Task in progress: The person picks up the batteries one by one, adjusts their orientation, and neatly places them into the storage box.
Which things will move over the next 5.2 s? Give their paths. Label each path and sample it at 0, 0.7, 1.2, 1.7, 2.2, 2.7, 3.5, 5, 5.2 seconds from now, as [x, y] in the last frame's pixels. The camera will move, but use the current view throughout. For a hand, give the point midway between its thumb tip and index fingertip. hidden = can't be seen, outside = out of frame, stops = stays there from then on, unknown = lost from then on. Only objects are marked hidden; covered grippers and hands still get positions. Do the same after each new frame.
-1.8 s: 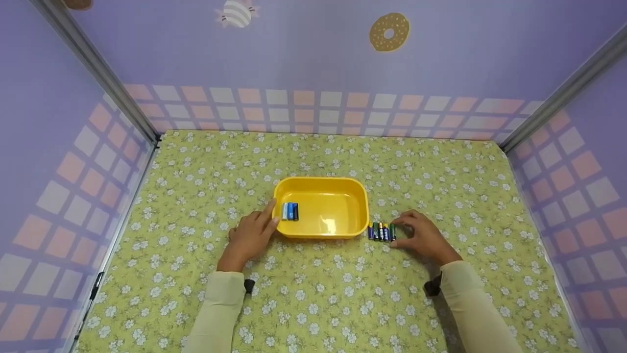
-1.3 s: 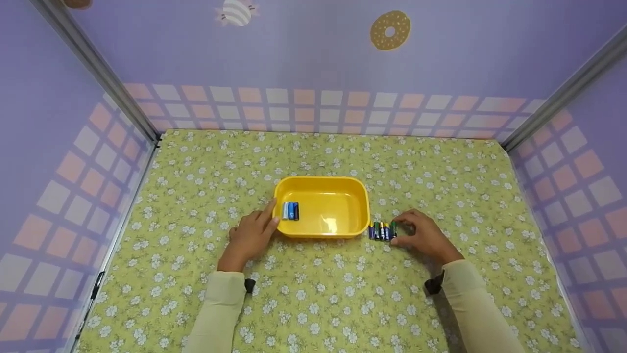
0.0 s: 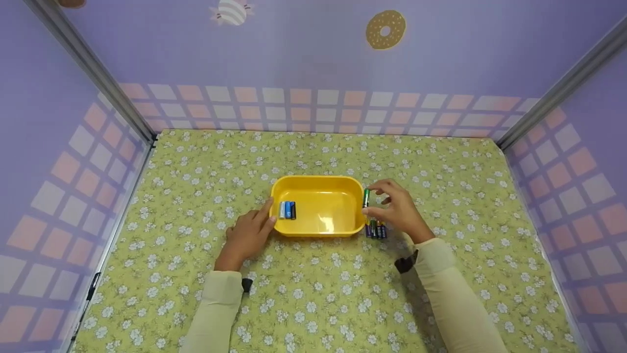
green and black battery: [366, 198] [337, 193] [315, 196] [302, 202] [298, 207] stops
right hand: [361, 195] [331, 191] [309, 194] [297, 202] [292, 206] [292, 207] [293, 209] [311, 188] [327, 183]

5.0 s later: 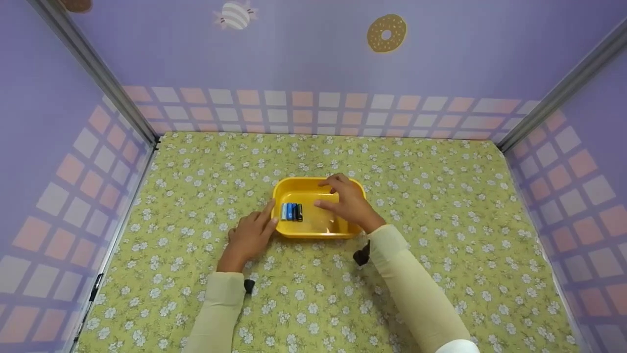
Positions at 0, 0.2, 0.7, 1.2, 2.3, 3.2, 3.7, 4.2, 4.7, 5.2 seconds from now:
dark blue battery with orange tip: [385, 232] [385, 232] [385, 232] [385, 232] [385, 232] [385, 232] [387, 232] [390, 226] [378, 213] [358, 202]
right hand: [313, 190] [329, 184] [372, 182] [383, 208] [378, 230] [376, 229] [377, 231] [381, 222] [370, 210] [350, 199]

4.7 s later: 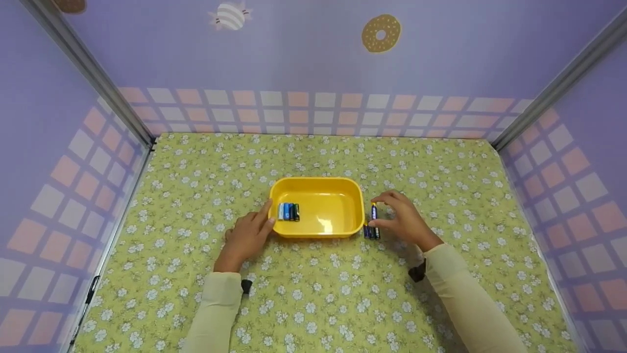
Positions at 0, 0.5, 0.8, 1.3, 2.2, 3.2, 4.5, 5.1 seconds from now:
dark blue battery with orange tip: [374, 212] [355, 201] [344, 197] [319, 199] [302, 210] stops
right hand: [366, 209] [347, 198] [334, 195] [310, 195] [294, 207] [294, 210] [307, 194] [347, 177]

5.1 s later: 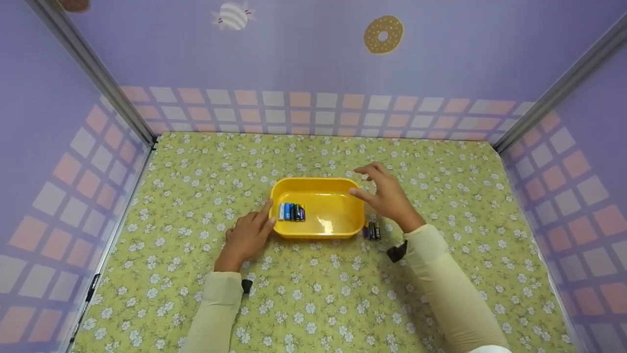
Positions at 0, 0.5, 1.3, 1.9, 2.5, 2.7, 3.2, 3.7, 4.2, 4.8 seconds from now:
black and gold battery: [377, 231] [377, 231] [377, 231] [377, 231] [377, 231] [377, 231] [379, 231] [381, 224] [376, 208] [348, 195]
right hand: [348, 178] [375, 193] [378, 218] [371, 228] [370, 230] [371, 230] [371, 230] [374, 223] [369, 206] [343, 193]

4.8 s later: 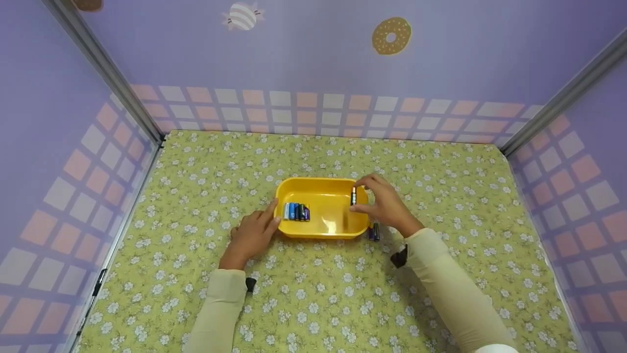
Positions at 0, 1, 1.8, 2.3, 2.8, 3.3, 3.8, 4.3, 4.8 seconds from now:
black and gold battery: [354, 196] [316, 203] [313, 210] stops
right hand: [348, 194] [310, 203] [307, 209] [307, 211] [306, 211] [308, 206] [331, 193] [369, 193] [380, 209]

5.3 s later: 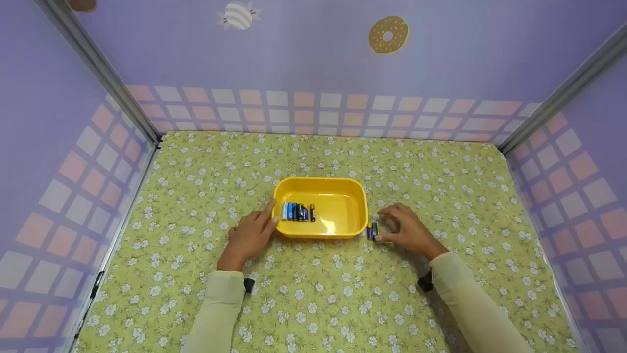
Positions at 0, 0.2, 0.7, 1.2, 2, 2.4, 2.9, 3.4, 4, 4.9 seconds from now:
green and black battery: [374, 230] [374, 230] [375, 231] [376, 232] [382, 213] [369, 203] [345, 197] [327, 201] [316, 207] [316, 211]
right hand: [373, 222] [371, 225] [370, 229] [370, 230] [376, 211] [363, 201] [340, 196] [322, 200] [312, 206] [312, 211]

